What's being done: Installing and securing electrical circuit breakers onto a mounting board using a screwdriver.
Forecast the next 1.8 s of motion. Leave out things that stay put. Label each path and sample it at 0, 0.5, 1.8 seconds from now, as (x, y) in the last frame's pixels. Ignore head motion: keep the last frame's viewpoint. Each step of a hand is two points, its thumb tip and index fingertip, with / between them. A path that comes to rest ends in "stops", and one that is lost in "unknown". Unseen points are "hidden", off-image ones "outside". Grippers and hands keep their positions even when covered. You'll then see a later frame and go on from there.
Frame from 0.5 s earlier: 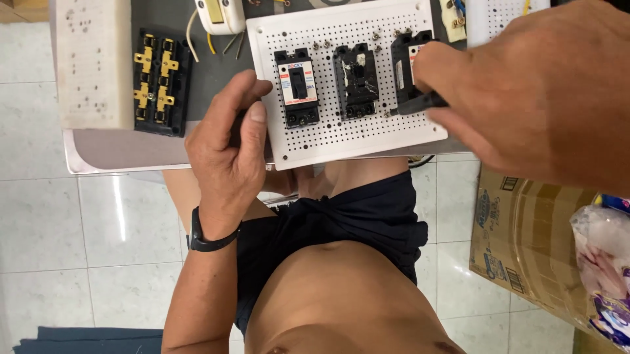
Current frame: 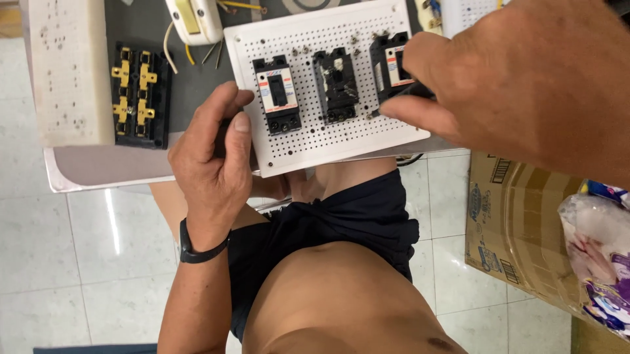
black and blue screwdriver: (417, 91) (464, 72) (435, 79)
left hand: (239, 118)/(231, 86) (241, 117)/(238, 90) (250, 113)/(250, 91)
right hand: (391, 106)/(470, 75) (437, 71)/(470, 73) (441, 72)/(408, 48)

